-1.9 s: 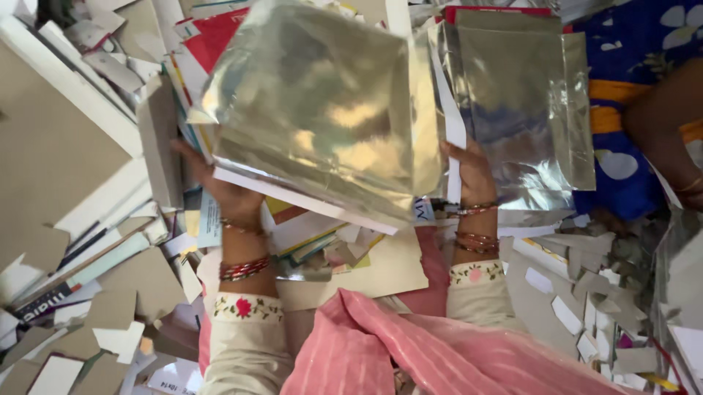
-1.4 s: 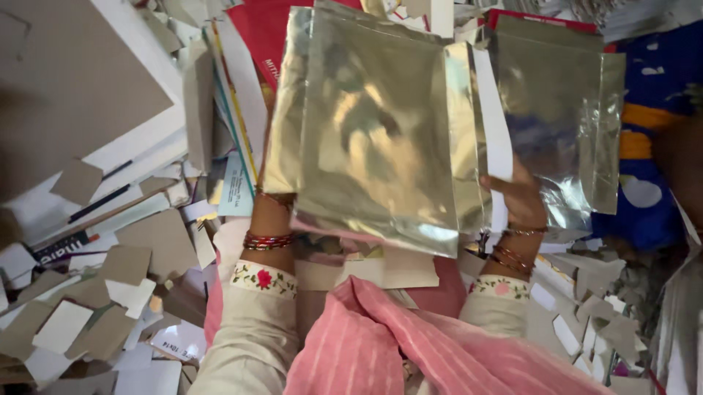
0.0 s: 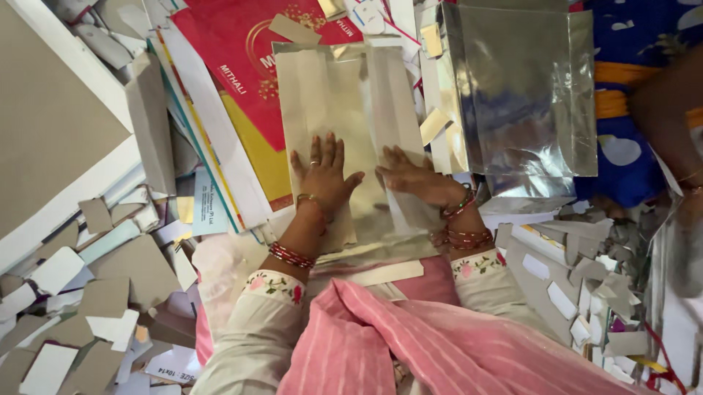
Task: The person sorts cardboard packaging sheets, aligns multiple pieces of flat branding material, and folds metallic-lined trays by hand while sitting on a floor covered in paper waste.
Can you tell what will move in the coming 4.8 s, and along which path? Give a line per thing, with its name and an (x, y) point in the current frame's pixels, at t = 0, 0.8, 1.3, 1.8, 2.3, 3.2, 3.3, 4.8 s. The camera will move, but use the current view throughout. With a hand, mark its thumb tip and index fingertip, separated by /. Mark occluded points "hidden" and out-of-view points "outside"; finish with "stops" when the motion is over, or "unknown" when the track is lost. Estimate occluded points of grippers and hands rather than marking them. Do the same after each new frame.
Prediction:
gold foil-lined cardboard tray sheets: (357, 148) (357, 154) (354, 153) (359, 147) (363, 152) (365, 153) (368, 155) (370, 156)
left hand: (363, 176)/(339, 140) (402, 205)/(406, 174) (403, 213)/(406, 178) (405, 213)/(411, 177) (409, 223)/(416, 185) (411, 225)/(417, 184) (410, 225)/(417, 185) (414, 228)/(422, 187)
right hand: (390, 189)/(378, 164) (397, 95)/(405, 92) (363, 33)/(376, 26) (374, 60)/(398, 39) (367, 55)/(368, 49) (343, 51)/(342, 47) (350, 74)/(348, 71) (391, 78)/(406, 44)

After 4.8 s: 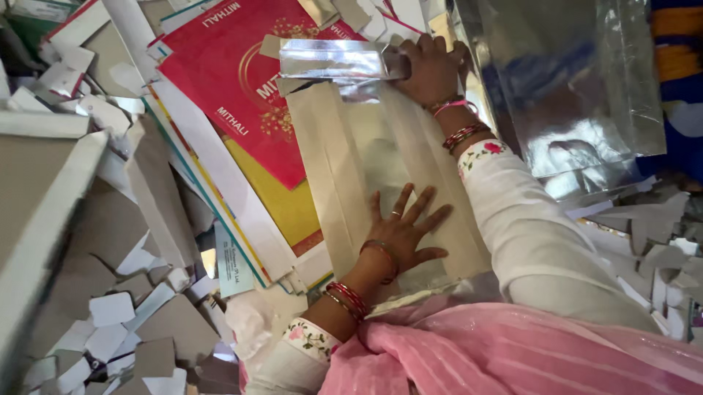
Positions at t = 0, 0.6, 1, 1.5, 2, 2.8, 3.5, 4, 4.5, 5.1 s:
gold foil-lined cardboard tray sheets: (384, 181) (387, 180) (386, 185) (386, 182) (400, 168) (351, 134) (336, 136) (337, 129) (332, 124) (367, 121)
left hand: (445, 257)/(448, 208) (450, 257)/(450, 207) (450, 256)/(451, 205) (437, 242)/(437, 195) (357, 174)/(318, 144) (294, 176)/(288, 161) (302, 174)/(290, 161) (310, 186)/(286, 163) (302, 181)/(289, 164) (299, 187)/(292, 162)
right hand: (393, 86)/(403, 45) (388, 72)/(386, 66) (360, 133)/(351, 81) (368, 148)/(362, 99) (494, 217)/(500, 173) (538, 116)/(512, 110) (454, 188)/(443, 180) (390, 191)/(401, 160) (416, 213)/(426, 187) (518, 204)/(512, 165)

